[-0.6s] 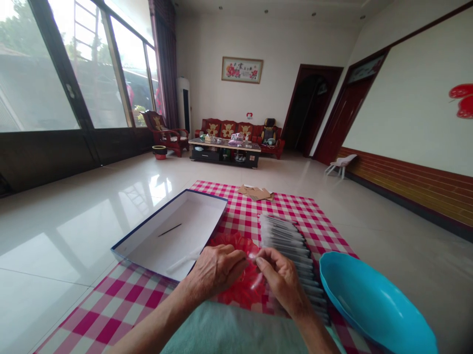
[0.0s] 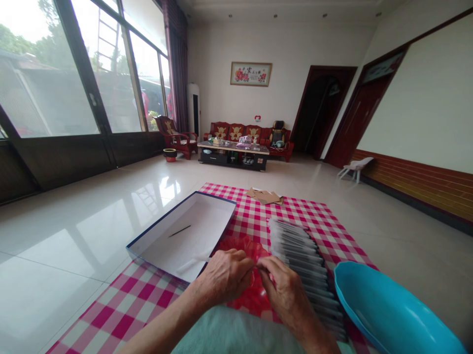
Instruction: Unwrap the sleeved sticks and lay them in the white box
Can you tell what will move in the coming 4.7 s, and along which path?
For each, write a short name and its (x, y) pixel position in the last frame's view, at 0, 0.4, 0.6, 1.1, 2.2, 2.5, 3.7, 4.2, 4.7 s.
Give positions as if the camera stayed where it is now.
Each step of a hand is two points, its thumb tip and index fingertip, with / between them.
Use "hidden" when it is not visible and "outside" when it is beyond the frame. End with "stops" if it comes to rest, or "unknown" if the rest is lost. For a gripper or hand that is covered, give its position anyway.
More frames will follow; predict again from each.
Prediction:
translucent pen barrel: (231, 261) (184, 240) (178, 239) (185, 241) (245, 233) (238, 234) (268, 293) (271, 313) (225, 243)
thin black pen refill: hidden (255, 246) (228, 245) hidden (186, 235) stops
left hand: (250, 269)/(247, 273) (217, 234)/(220, 237) (211, 229)/(216, 230) (217, 236)/(221, 239) (227, 232)/(228, 212) (229, 227)/(233, 223) (270, 298)/(269, 295) (276, 325)/(268, 325) (235, 242)/(232, 251)
right hand: (262, 269)/(257, 270) (277, 253)/(272, 253) (246, 244)/(241, 247) (222, 241)/(217, 242) (266, 242)/(266, 242) (256, 247)/(255, 247) (283, 290)/(288, 323) (288, 333)/(286, 344) unknown

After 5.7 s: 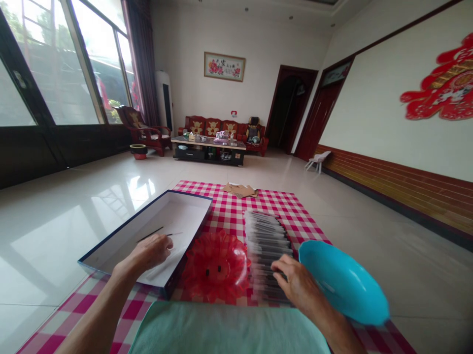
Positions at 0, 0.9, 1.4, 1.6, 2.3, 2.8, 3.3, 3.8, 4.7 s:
translucent pen barrel: hidden hidden (275, 292) (275, 276) (240, 254) (231, 275) (214, 276) (227, 265) (212, 247)
left hand: (168, 249)/(169, 252) (202, 251)/(197, 259) (213, 252)/(212, 259) (228, 261)/(235, 258) (228, 246)/(231, 240) (231, 248)/(234, 260) (227, 249)/(229, 260) (229, 266)/(234, 268) (212, 230)/(212, 233)
right hand: (278, 271)/(272, 273) (267, 304)/(261, 304) (269, 285)/(266, 288) (263, 270)/(260, 272) (240, 255)/(233, 252) (231, 255)/(226, 252) (240, 253)/(236, 251) (241, 251)/(240, 273) (229, 264)/(223, 283)

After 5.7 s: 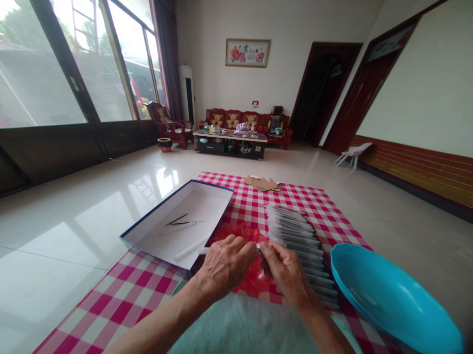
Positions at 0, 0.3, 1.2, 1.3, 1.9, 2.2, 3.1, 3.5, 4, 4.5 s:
left hand: (255, 253)/(251, 255) (253, 254)/(249, 256) (252, 252)/(245, 256) (252, 253)/(245, 256) (253, 252)/(246, 256) (252, 252)/(248, 252) (250, 252)/(244, 252) (251, 251)/(244, 254) (247, 247)/(239, 251) (248, 249)/(243, 252)
right hand: (263, 244)/(264, 261) (263, 246)/(264, 262) (259, 248)/(253, 248) (260, 245)/(255, 253) (260, 245)/(256, 256) (259, 247)/(255, 248) (255, 248)/(253, 250) (256, 246)/(252, 255) (254, 253)/(251, 249) (253, 250)/(252, 246)

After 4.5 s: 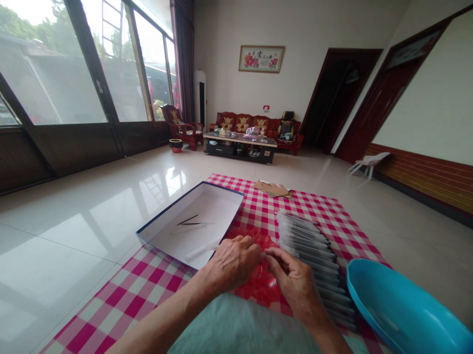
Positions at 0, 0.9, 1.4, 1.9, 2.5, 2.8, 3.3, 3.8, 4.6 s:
translucent pen barrel: (238, 251) (237, 254) (236, 251) (239, 252) (217, 243) (213, 235) (226, 233) (257, 225) (252, 244)
thin black pen refill: hidden (264, 253) (267, 239) (266, 234) (281, 234) (229, 237) hidden hidden (207, 256)
left hand: (262, 256)/(256, 258) (257, 256)/(254, 260) (259, 245)/(263, 249) (261, 239)/(266, 246) (245, 229)/(250, 229) (234, 225)/(245, 219) (243, 232)/(249, 223) (249, 231)/(249, 231) (259, 246)/(259, 246)
right hand: (266, 257)/(264, 253) (274, 256)/(267, 252) (278, 251)/(277, 239) unknown

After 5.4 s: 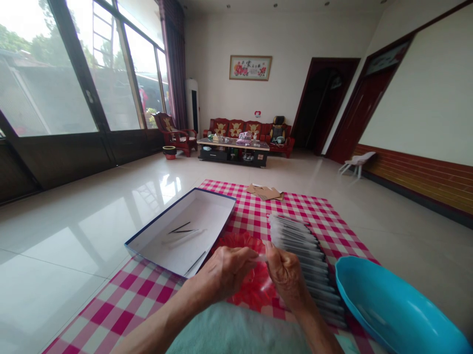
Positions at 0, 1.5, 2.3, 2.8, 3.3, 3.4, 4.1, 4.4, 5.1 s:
translucent pen barrel: (244, 260) (245, 255) (192, 239) (184, 233) (187, 239) (187, 241) (193, 252) stops
translucent pen with black end: hidden hidden hidden hidden hidden hidden (305, 305) (302, 297) (282, 290)
clear pen cap: (262, 259) (261, 249) (301, 233) (345, 249) (375, 305) (375, 306) (374, 319) stops
left hand: (254, 263)/(258, 264) (252, 258)/(261, 248) (208, 232)/(214, 228) (199, 225)/(202, 221) (221, 234)/(224, 234) (225, 237)/(228, 237) (248, 257)/(253, 260) (266, 281)/(276, 276) (269, 284)/(277, 283)
right hand: (267, 246)/(278, 269) (266, 244)/(257, 239) (304, 230)/(298, 227) (339, 252)/(338, 247) (362, 297)/(360, 294) (343, 290)/(341, 290) (296, 294)/(289, 288) (290, 292)/(284, 280) (281, 298)/(273, 282)

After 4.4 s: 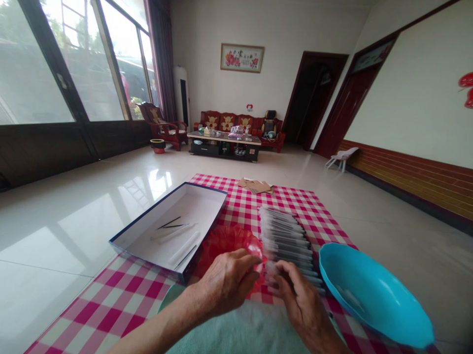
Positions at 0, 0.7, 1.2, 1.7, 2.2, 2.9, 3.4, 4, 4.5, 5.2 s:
translucent pen with black end: (288, 282) (270, 277) (284, 292) (259, 276) (231, 251) (225, 249) stops
left hand: (256, 270)/(265, 265) (258, 273)/(266, 271) (272, 301)/(288, 288) (266, 290)/(276, 284) (251, 261)/(253, 254) (242, 254)/(243, 256) (243, 253)/(243, 253) (242, 253)/(243, 254) stops
right hand: (278, 278)/(272, 268) (269, 285)/(262, 270) (289, 267)/(283, 257) unknown

